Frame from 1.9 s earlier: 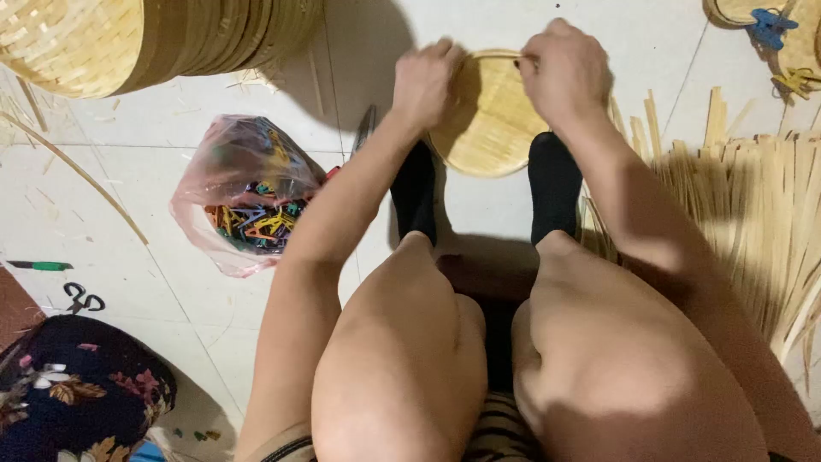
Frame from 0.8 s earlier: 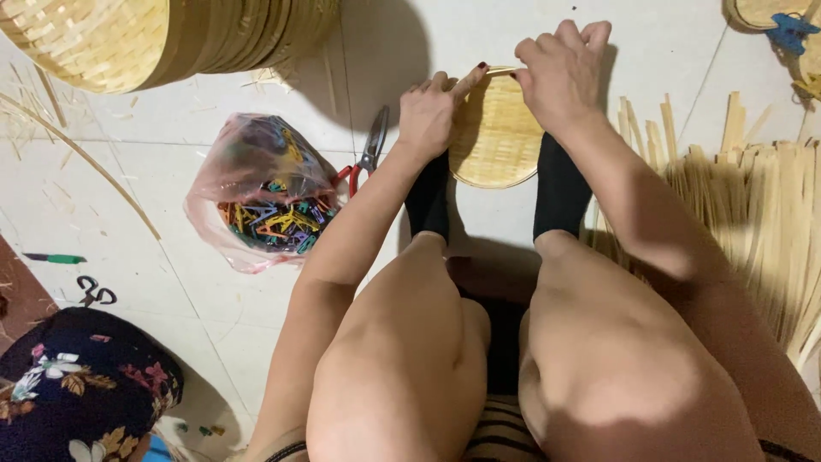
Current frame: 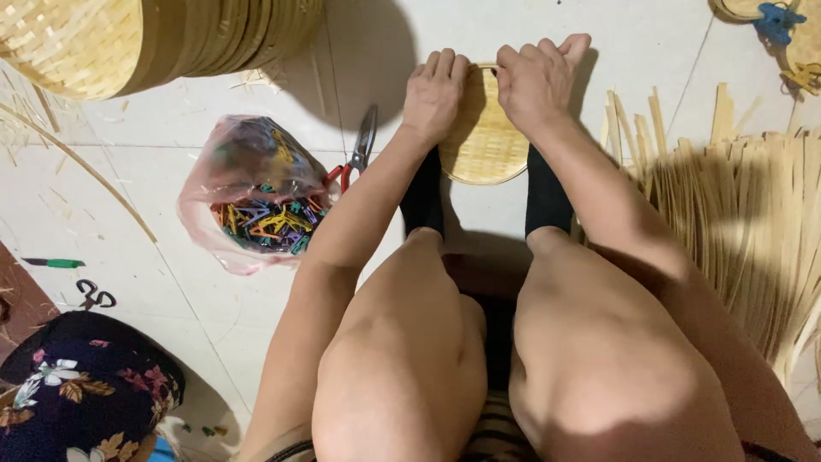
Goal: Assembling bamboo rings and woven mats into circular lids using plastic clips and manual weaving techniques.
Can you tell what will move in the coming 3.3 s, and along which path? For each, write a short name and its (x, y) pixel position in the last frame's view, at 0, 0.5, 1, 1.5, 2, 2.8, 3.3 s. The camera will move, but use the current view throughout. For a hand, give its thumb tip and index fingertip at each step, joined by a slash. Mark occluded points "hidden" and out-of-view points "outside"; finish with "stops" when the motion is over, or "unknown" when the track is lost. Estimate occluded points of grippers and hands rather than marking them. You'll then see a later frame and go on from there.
round woven bamboo lid: (485, 123) (488, 125) (486, 124) (504, 96) hidden hidden hidden
green plastic clip: hidden (525, 82) (500, 73) (532, 40) hidden hidden hidden
round woven bamboo lid: (58, 35) (58, 35) (58, 35) (58, 35) (58, 35) (325, 18) (495, 52)
left hand: (461, 82)/(461, 71) (459, 83)/(461, 68) (459, 70)/(466, 64) (444, 61)/(452, 51) (172, 139)/(162, 123) (230, 96)/(198, 68) (410, 82)/(397, 57)
right hand: (505, 66)/(506, 75) (522, 95)/(532, 78) (515, 73)/(506, 62) (548, 43)/(540, 32) unknown

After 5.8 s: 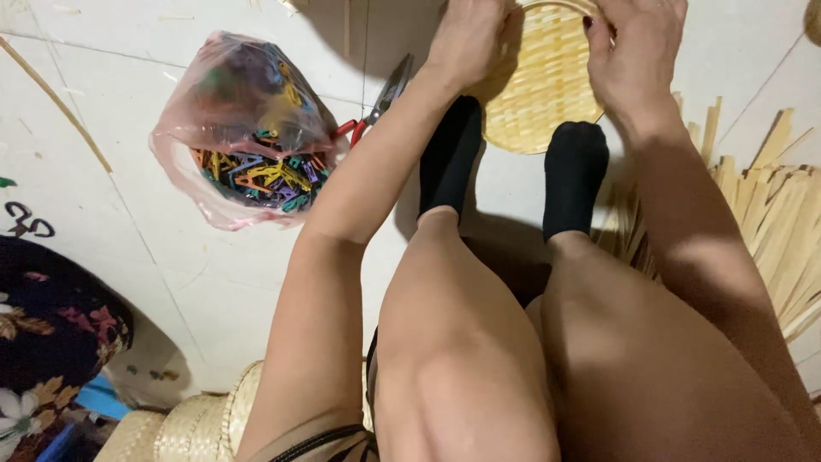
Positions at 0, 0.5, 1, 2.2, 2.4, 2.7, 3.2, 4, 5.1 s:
round woven bamboo lid: (539, 77) (531, 77) (527, 73) (539, 79) (537, 84) (535, 83) (544, 80) (545, 80) (578, 76)
yellow plastic clip: hidden hidden hidden (309, 178) (416, 145) outside outside hidden hidden
thin bamboo strip: (558, 4) (558, 1) (518, 13) (563, 5) (563, 8) (563, 8) outside (633, 44) outside
left hand: (510, 22)/(507, 9) (503, 36)/outside (480, 79)/(486, 60) (293, 213)/(298, 189) (375, 154)/(379, 125) (511, 45)/(531, 17) (556, 23)/outside (578, 8)/outside (527, 55)/(527, 31)
right hand: (602, 24)/(592, 9) (597, 22)/(592, 4) (599, 11)/(600, 15) (619, 13)/(608, 6) (619, 17)/(606, 8) (619, 16)/(603, 12) (620, 8)/(607, 5) (645, 97)/(653, 70) (647, 5)/outside

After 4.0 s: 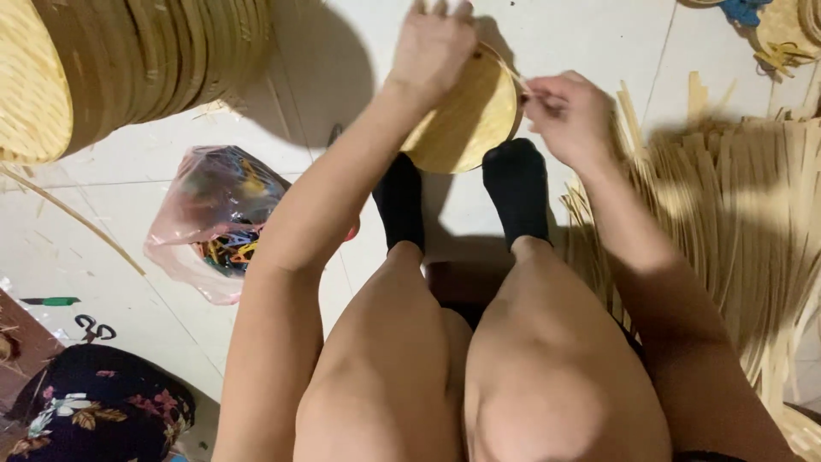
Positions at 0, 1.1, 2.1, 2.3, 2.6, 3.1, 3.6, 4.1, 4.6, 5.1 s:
round woven bamboo lid: (458, 108) (472, 102) (483, 108) (485, 111) (481, 103) (473, 106) (470, 103) (476, 102) (473, 87) (472, 89)
thin bamboo strip: (505, 65) (451, 41) (463, 50) (473, 51) (464, 41) (461, 53) (457, 42) (499, 38) (455, 30) (459, 27)
left hand: (452, 48)/(456, 36) (422, 96)/(415, 77) (449, 59)/(450, 59) (456, 57)/(455, 50) (448, 59)/(447, 55) (426, 117)/(423, 58) (421, 113)/(430, 52) (483, 33)/(484, 24) (420, 106)/(402, 54) (420, 103)/(426, 36)
right hand: (528, 107)/(527, 83) (496, 35)/(489, 30) (481, 48)/(473, 41) (487, 49)/(480, 44) (478, 40)/(487, 29) (509, 63)/(502, 36) (498, 48)/(496, 40) (497, 45)/(505, 39) (501, 29)/(497, 14) (499, 34)/(491, 26)

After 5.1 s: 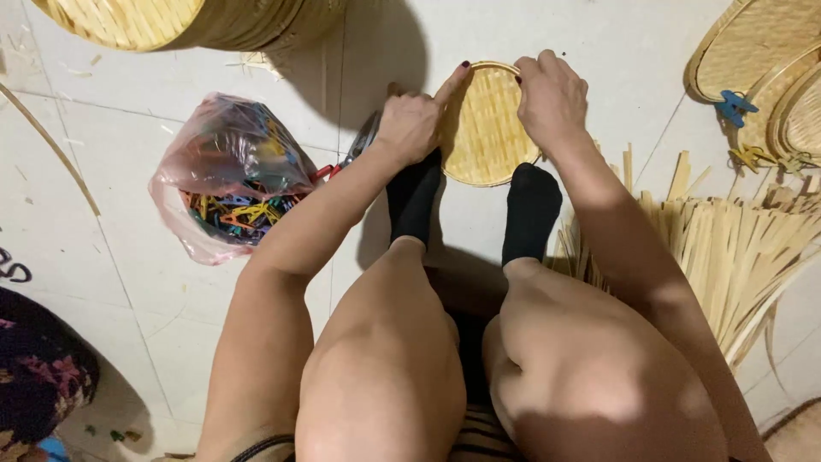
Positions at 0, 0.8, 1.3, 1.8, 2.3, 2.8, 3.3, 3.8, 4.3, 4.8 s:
round woven bamboo lid: (489, 123) (486, 122) (490, 124) (492, 130) (483, 157) (483, 154) stops
thin bamboo strip: (491, 65) (501, 63) (486, 66) (488, 85) (489, 103) (492, 102) (498, 102) (499, 100) (495, 96) hidden
left hand: (436, 123)/(459, 65) (477, 60)/(474, 59) (447, 86)/(455, 71) (500, 80)/(506, 63) (448, 114)/(455, 95) (455, 110)/(461, 91) (472, 104)/(467, 96) (474, 96)/(465, 92) (468, 90)/(465, 82) (485, 91)/(476, 85)
right hand: (525, 82)/(519, 73) (524, 80)/(523, 69) (526, 85)/(523, 74) (527, 86)/(526, 82) (521, 112)/(522, 115) (504, 110)/(505, 106) (507, 107)/(506, 105) (511, 113)/(512, 112) stops

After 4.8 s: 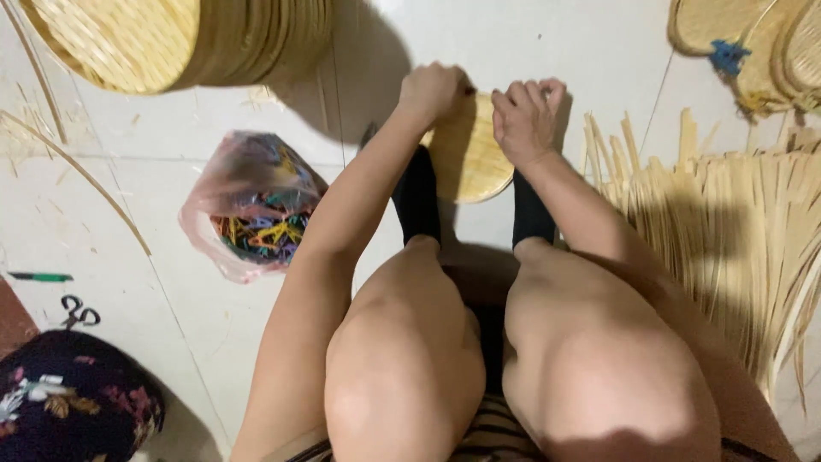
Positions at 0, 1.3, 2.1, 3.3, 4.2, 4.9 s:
round woven bamboo lid: (473, 146) (477, 131) (512, 41) (501, 156) (497, 134) (498, 163)
yellow plastic clip: hidden (481, 96) (640, 21) (516, 195) (453, 215) (420, 226)
left hand: (468, 92)/(460, 88) (466, 87)/(475, 81) (427, 83)/(414, 23) (424, 137)/(445, 111) (424, 121)/(437, 84) (410, 111)/(425, 63)
right hand: (497, 108)/(494, 102) (504, 93)/(496, 87) (631, 46)/(631, 18) (543, 103)/(531, 79) (570, 63)/(549, 33) (536, 53)/(539, 41)

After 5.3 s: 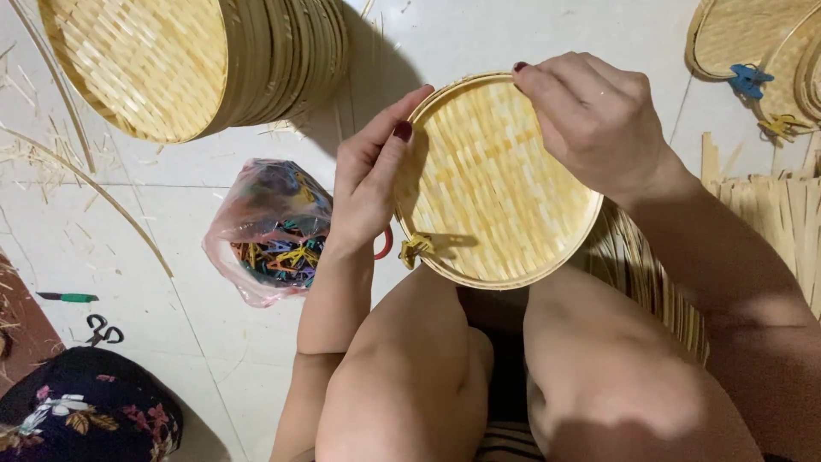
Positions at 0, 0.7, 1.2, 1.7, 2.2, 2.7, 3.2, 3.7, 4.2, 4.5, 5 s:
round woven bamboo lid: (498, 181) hidden hidden hidden outside outside hidden hidden hidden hidden hidden
round woven bamboo lid: (132, 54) (132, 54) (132, 54) (116, 14) (96, 38) (208, 80) (482, 125) (479, 144) stops
thin bamboo strip: hidden hidden hidden hidden hidden outside (629, 79) (603, 63) (595, 64) (598, 65) (476, 89)
left hand: (406, 130)/(423, 95) (265, 148)/(268, 129) (86, 102)/(96, 84) (79, 128)/(9, 90) (59, 134)/outside (199, 158)/(147, 132) (433, 113)/(427, 85) (429, 119)/(438, 96) (432, 120)/(440, 105) (448, 112)/(440, 109) (447, 104)/(436, 113)
right hand: (534, 83)/(527, 73) outside (668, 107)/(667, 107) (652, 254)/(661, 255) (695, 239)/(695, 237) (784, 34)/outside (573, 58)/(563, 55) (509, 83)/(497, 82) (505, 85)/(490, 84) (501, 90)/(490, 86) (502, 98)/(500, 87)

